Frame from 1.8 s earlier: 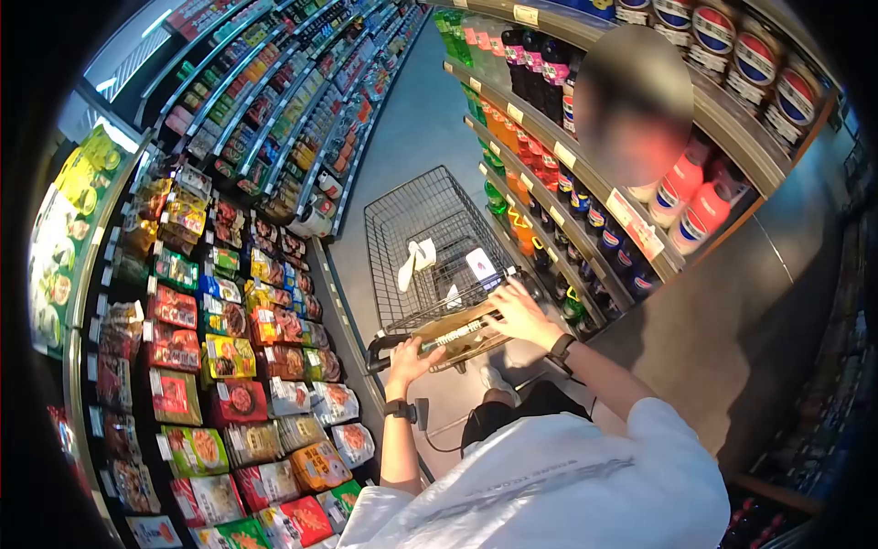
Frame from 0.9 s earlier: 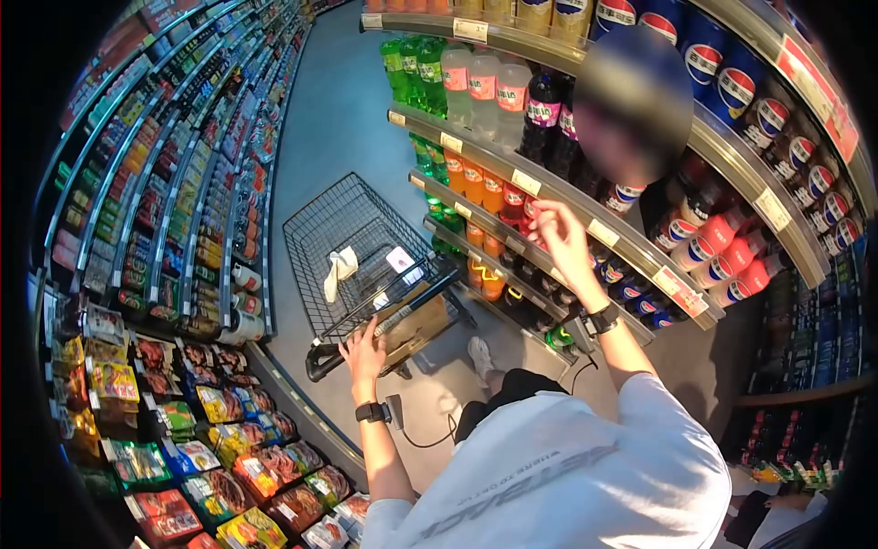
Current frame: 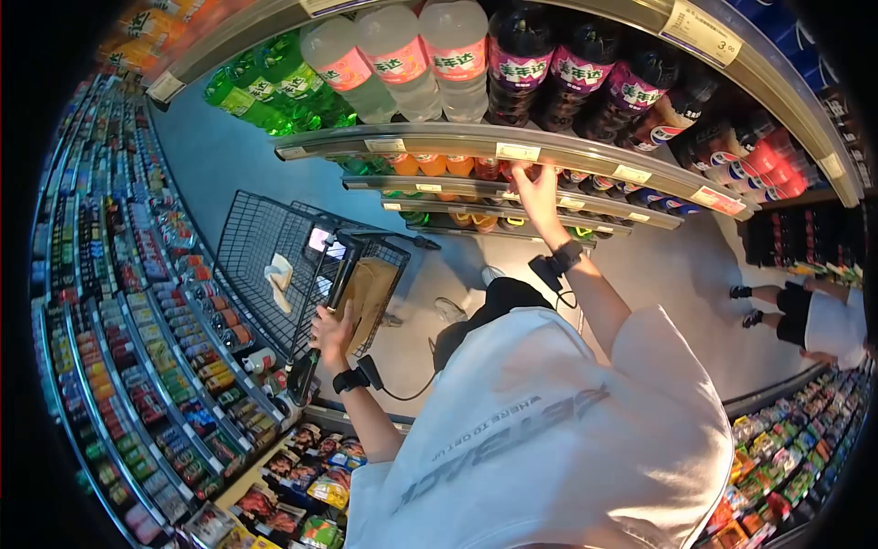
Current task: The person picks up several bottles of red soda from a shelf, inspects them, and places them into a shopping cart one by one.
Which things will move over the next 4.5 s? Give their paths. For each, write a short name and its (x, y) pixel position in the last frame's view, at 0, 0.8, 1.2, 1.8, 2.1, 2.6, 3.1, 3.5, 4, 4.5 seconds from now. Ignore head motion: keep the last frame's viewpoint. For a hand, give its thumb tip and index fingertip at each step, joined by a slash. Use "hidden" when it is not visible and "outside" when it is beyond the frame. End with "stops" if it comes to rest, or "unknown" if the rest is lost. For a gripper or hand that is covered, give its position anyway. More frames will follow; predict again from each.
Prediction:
black wire shopping cart: (299, 281) (279, 261) (272, 263) stops
red soda bottle: (519, 170) (510, 183) (478, 238) (440, 229) (439, 225) (440, 228) (465, 219) (515, 209) (517, 230) (239, 285)
left hand: (352, 303)/(319, 307) (319, 282)/(300, 286) (365, 245)/(359, 204) (443, 286)/(413, 205) (441, 276)/(393, 211) (450, 299)/(413, 204) (465, 275)/(400, 195) (503, 276)/(445, 186) (477, 294)/(457, 190) (239, 326)/(206, 300)
right hand: (513, 163)/(519, 154) (510, 203)/(525, 186) (507, 201)/(519, 172) (440, 234)/(494, 126) (417, 231)/(508, 146) (442, 237)/(501, 127) (440, 289)/(514, 130) (527, 282)/(564, 113) (593, 217)/(529, 128) (218, 256)/(227, 249)

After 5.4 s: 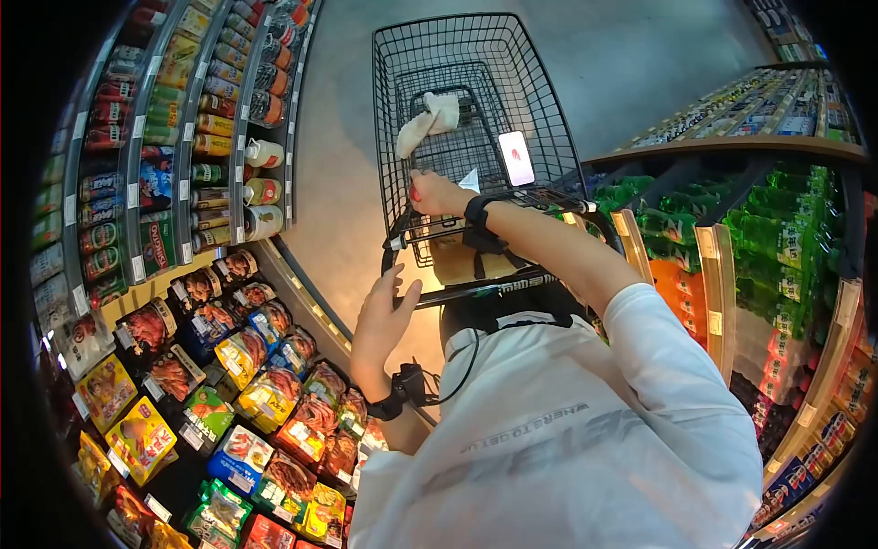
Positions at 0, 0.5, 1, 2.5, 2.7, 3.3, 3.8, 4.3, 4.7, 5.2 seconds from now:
red soda bottle: (418, 195) (412, 200) (402, 207) (409, 205) stops
red soda bottle: hidden hidden hidden (689, 346) (691, 351) (691, 359) (694, 402) (714, 458) (721, 476) (724, 483)
left hand: (418, 285)/(400, 269) (419, 280)/(401, 260) (417, 286)/(399, 264) (595, 357)/(588, 329) (596, 379)/(587, 351) (632, 389)/(633, 360) (650, 389)/(659, 370) (675, 460)/(700, 424) (679, 467)/(701, 438) (681, 470)/(706, 442)
right hand: (413, 203)/(412, 184) (407, 211)/(400, 189) (399, 220)/(392, 200) (696, 344)/(706, 349) (695, 349)/(703, 351) (683, 355)/(702, 359) (689, 397)/(705, 401) (707, 466)/(727, 437) (712, 480)/(737, 447) (716, 479)/(738, 446)

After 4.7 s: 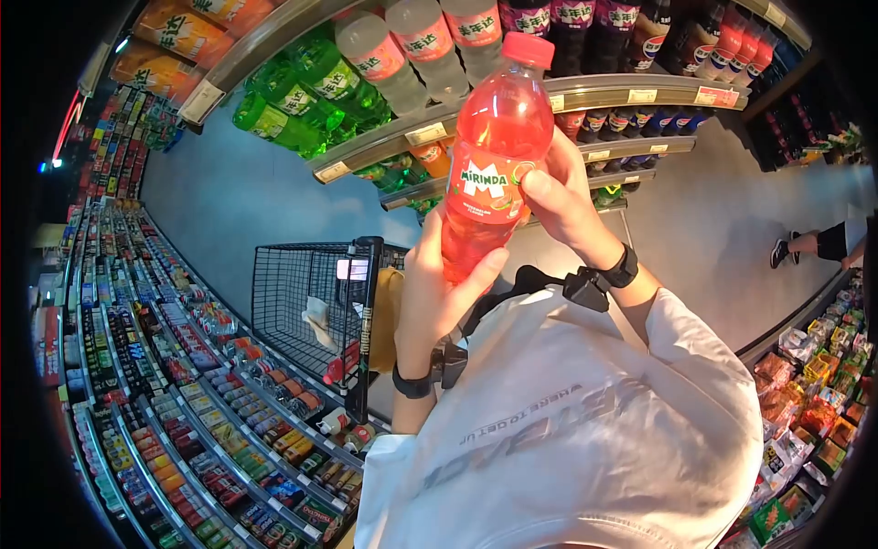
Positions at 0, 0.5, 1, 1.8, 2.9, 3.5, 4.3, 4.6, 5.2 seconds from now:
red soda bottle: (494, 165) (512, 153) (409, 240) (305, 336) (335, 342) stops
red soda bottle: hidden hidden hidden hidden hidden (558, 129) (550, 127) (553, 139) (432, 251)
left hand: (503, 253)/(469, 202) (531, 240)/(483, 187) (394, 305)/(344, 276) (254, 497)/(230, 490) (264, 420)/(259, 407) (313, 304)/(313, 285) (431, 238)/(426, 222) (431, 260)/(427, 238) (474, 306)/(395, 240)
right hand: (520, 181)/(498, 103) (553, 155)/(516, 91) (410, 180)/(398, 210) (290, 352)/(292, 340) (327, 345)/(316, 332) (553, 148)/(571, 133) (548, 139)/(559, 113) (552, 163)/(553, 126) (433, 256)/(442, 194)

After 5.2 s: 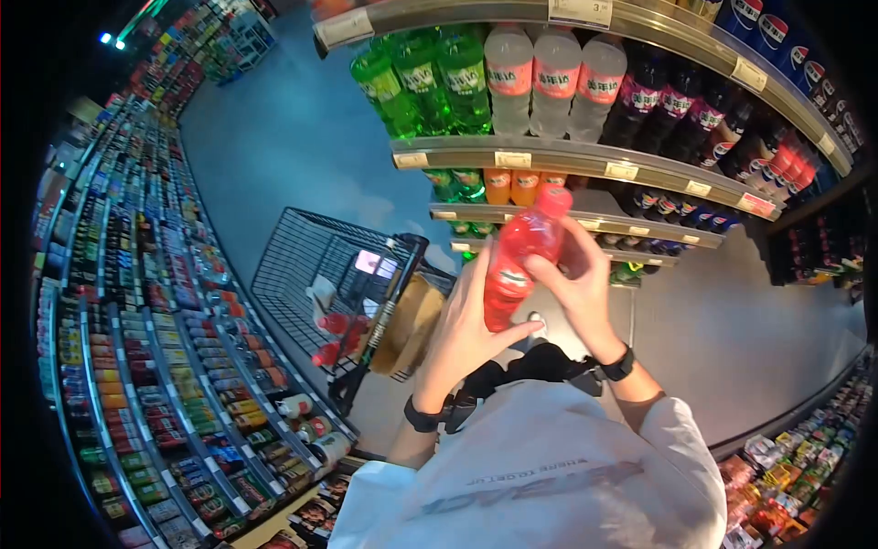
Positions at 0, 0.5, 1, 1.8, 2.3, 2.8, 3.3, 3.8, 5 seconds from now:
red soda bottle: (521, 261) (405, 331) (357, 357) (367, 342) (408, 285) (305, 285) (323, 297) (344, 295) (313, 335)
left hand: (538, 323)/(490, 239) (420, 380)/(397, 293) (403, 391)/(357, 333) (421, 372)/(376, 323) (426, 316)/(365, 275) (283, 376)/(258, 370) (266, 386)/(257, 382) (266, 367)/(260, 362) (272, 399)/(268, 397)
right hand: (525, 265)/(544, 214) (397, 349)/(397, 269) (338, 405)/(328, 319) (355, 390)/(329, 307) (387, 281)/(385, 268) (282, 262)/(297, 255) (310, 295)/(316, 284) (337, 300)/(331, 284) (305, 337)/(300, 335)

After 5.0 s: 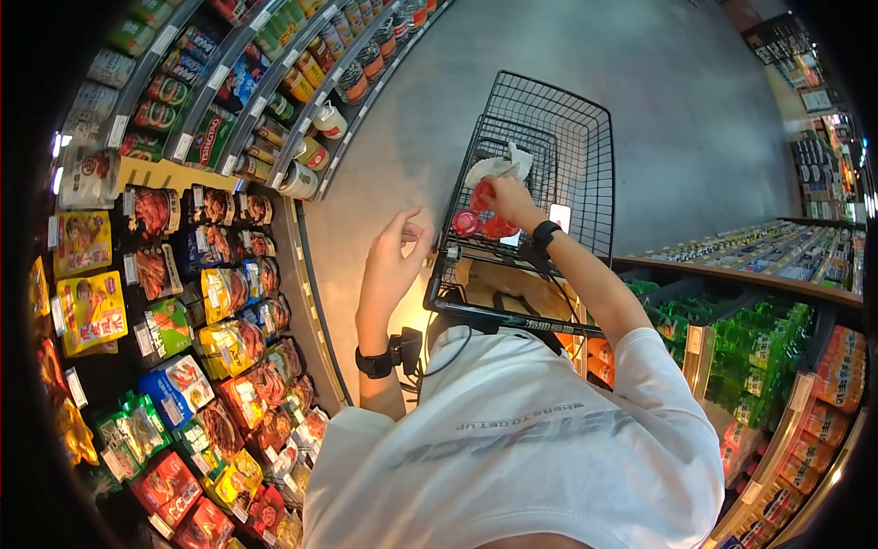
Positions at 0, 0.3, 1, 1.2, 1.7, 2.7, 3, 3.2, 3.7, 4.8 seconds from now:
red soda bottle: hidden hidden hidden hidden (641, 446) (645, 453) (643, 483) (642, 494) (648, 490) (669, 466)
left hand: (429, 233)/(419, 211) (427, 232)/(417, 212) (534, 286)/(536, 266) (555, 308)/(556, 290) (599, 393)/(598, 374) (597, 428)/(597, 405) (609, 448)/(625, 430) (618, 490)/(649, 473) (627, 500)/(651, 473) (651, 482)/(673, 454)
right hand: (487, 197)/(485, 184) (472, 207)/(469, 184) (638, 270)/(635, 255) (657, 351)/(650, 337) (643, 439)/(647, 440) (636, 453)/(654, 459) (643, 481)/(659, 484) (651, 499)/(665, 493) (653, 504)/(679, 488) (680, 484)/(704, 455)

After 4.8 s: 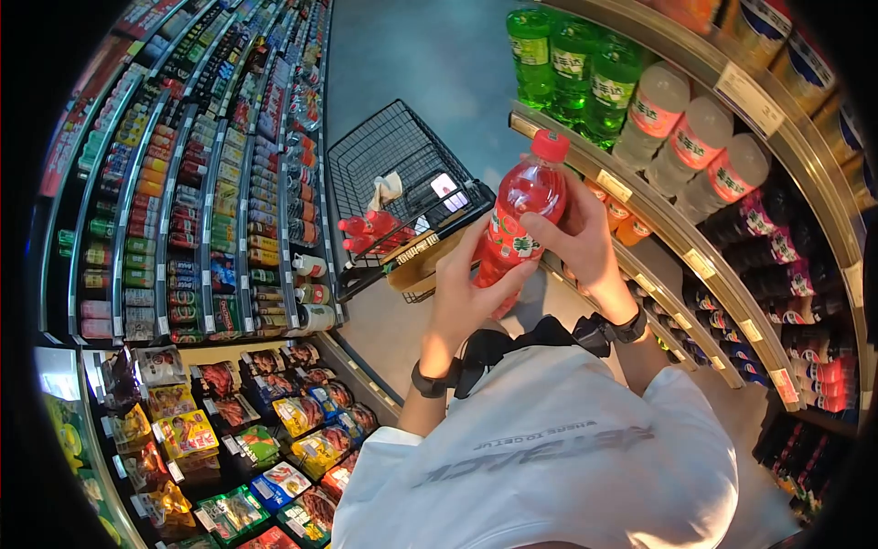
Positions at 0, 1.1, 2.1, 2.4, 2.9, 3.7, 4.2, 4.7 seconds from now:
red soda bottle: (519, 226) (374, 180) (405, 207) (411, 206) stops
left hand: (530, 269)/(497, 211) (309, 276)/(301, 272) (323, 261)/(315, 255) (322, 263)/(315, 258) (325, 261)/(320, 255) (435, 259)/(437, 243) (461, 269)/(459, 262) (340, 249)/(338, 250)
right hand: (522, 221)/(529, 164) (362, 172)/(373, 170) (396, 208)/(398, 192) (401, 206)/(409, 192) (388, 184)/(404, 159) (506, 253)/(508, 243) (567, 295)/(566, 285) (429, 228)/(426, 218)

